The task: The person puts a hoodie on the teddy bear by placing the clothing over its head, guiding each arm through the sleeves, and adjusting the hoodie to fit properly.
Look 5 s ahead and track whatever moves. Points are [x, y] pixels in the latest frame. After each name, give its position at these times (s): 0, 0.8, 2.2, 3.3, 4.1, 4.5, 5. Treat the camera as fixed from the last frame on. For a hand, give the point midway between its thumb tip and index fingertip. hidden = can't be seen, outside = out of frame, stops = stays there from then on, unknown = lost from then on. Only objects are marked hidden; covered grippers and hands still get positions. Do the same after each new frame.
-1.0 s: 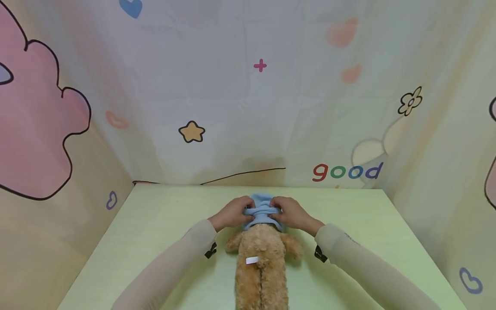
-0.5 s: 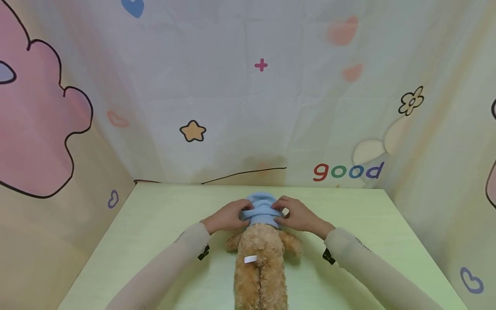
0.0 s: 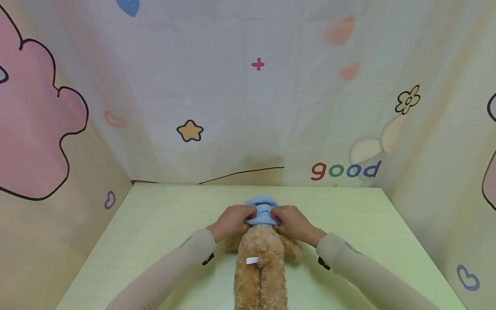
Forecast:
tan teddy bear: [261, 247] [263, 245] [262, 225] [258, 225] [260, 222] stops
small light blue hoodie: [262, 212] [261, 211] [261, 187] [265, 193] stops
left hand: [251, 216] [256, 209] [250, 197] [250, 192] [259, 203] [260, 209] [261, 201]
right hand: [277, 218] [276, 211] [269, 197] [280, 195] [270, 204] [271, 207] [271, 200]

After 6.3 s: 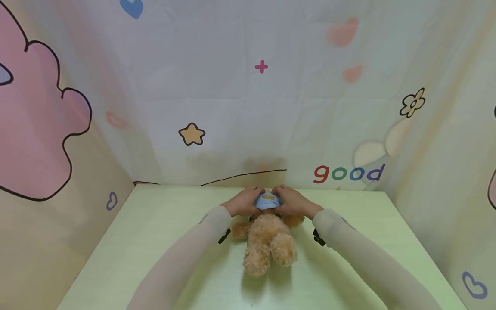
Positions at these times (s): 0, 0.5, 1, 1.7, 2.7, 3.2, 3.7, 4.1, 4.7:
small light blue hoodie: [267, 201] [265, 201] [266, 205] [266, 204] [267, 209] stops
left hand: [266, 198] [263, 200] [262, 203] [262, 204] [266, 201] [258, 210] [253, 200] [255, 201] [253, 206]
right hand: [273, 199] [273, 201] [273, 202] [273, 203] [274, 204] [275, 210] [286, 207] stops

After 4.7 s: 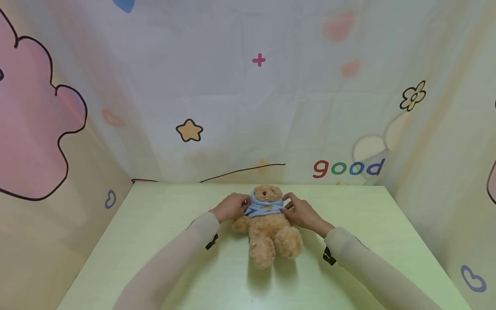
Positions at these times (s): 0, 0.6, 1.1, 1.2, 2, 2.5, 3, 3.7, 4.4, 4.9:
tan teddy bear: [269, 226] [270, 226] [266, 220] [266, 219] [264, 217] [262, 220] [264, 227] [264, 230] [263, 230] [264, 225]
small light blue hoodie: [264, 208] [264, 203] [268, 187] [267, 183] [267, 189] [262, 192] [262, 196] stops
left hand: [252, 203] [251, 210] [256, 198] [253, 194] [257, 195] [260, 203] [260, 213] [258, 215] [259, 201] [253, 186]
right hand: [283, 202] [280, 208] [276, 204] [276, 203] [283, 192] [273, 200] [273, 211] [271, 202] [270, 200] [272, 186]

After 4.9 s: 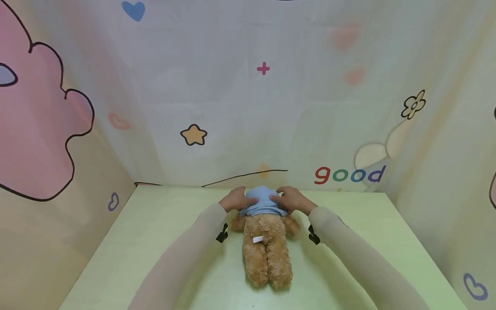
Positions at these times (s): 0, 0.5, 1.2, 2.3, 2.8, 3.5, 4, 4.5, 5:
tan teddy bear: [265, 230] [261, 240] [259, 243] [259, 238] [263, 231] [265, 235] [265, 233] [264, 237] [264, 237]
small light blue hoodie: [262, 202] [263, 211] [262, 215] [262, 212] [264, 207] [267, 214] [267, 208] [268, 211] [266, 212]
left hand: [254, 191] [259, 198] [255, 205] [258, 206] [258, 216] [257, 220] [261, 216] stops
right hand: [274, 190] [272, 201] [273, 205] [271, 208] [273, 216] [275, 223] [276, 221] [272, 222] [276, 226]

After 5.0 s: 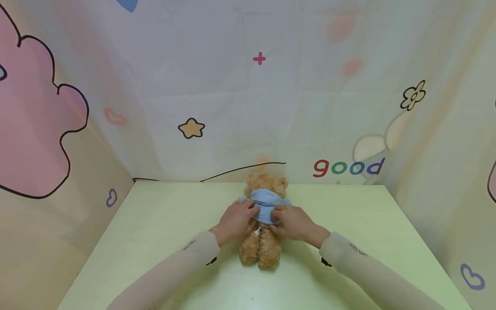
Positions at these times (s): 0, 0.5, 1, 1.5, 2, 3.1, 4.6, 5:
tan teddy bear: [263, 232] [264, 221] [261, 217] [265, 207] [262, 207] [267, 217] [273, 228] [269, 226]
small light blue hoodie: [265, 207] [265, 198] [266, 194] [272, 182] [275, 191] [266, 200] [271, 208] [267, 208]
left hand: [260, 213] [244, 197] [252, 202] [254, 198] [255, 199] [259, 206] [262, 213] [257, 217]
right hand: [275, 220] [275, 203] [274, 196] [278, 195] [276, 206] [280, 204] [288, 216] [286, 214]

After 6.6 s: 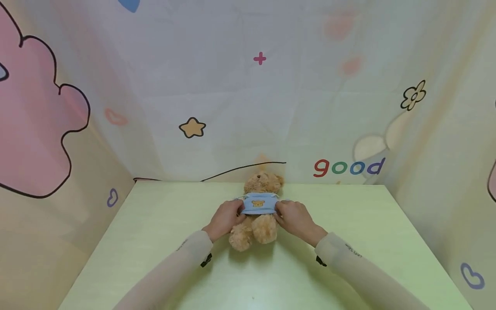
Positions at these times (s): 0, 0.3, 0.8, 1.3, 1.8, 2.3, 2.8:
right hand: [278, 209] [279, 211] [277, 206] [278, 200] [281, 200] [281, 197] [271, 211]

